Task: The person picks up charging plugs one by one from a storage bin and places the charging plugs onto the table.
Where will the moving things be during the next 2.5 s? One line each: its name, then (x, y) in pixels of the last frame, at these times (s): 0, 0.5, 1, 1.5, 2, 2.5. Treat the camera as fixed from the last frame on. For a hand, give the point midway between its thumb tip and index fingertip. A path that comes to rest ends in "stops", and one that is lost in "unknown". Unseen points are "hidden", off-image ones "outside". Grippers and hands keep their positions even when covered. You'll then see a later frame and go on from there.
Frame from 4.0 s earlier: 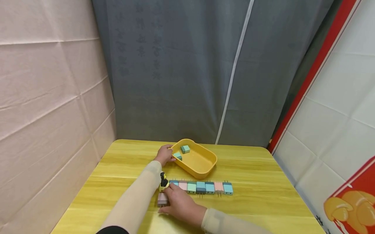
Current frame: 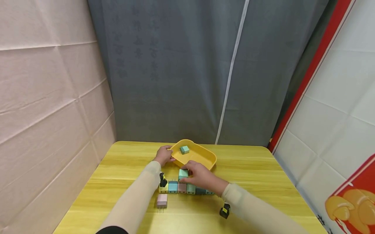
mint green charging plug: hidden (176, 186) (173, 190) (173, 195) (172, 199) (172, 200)

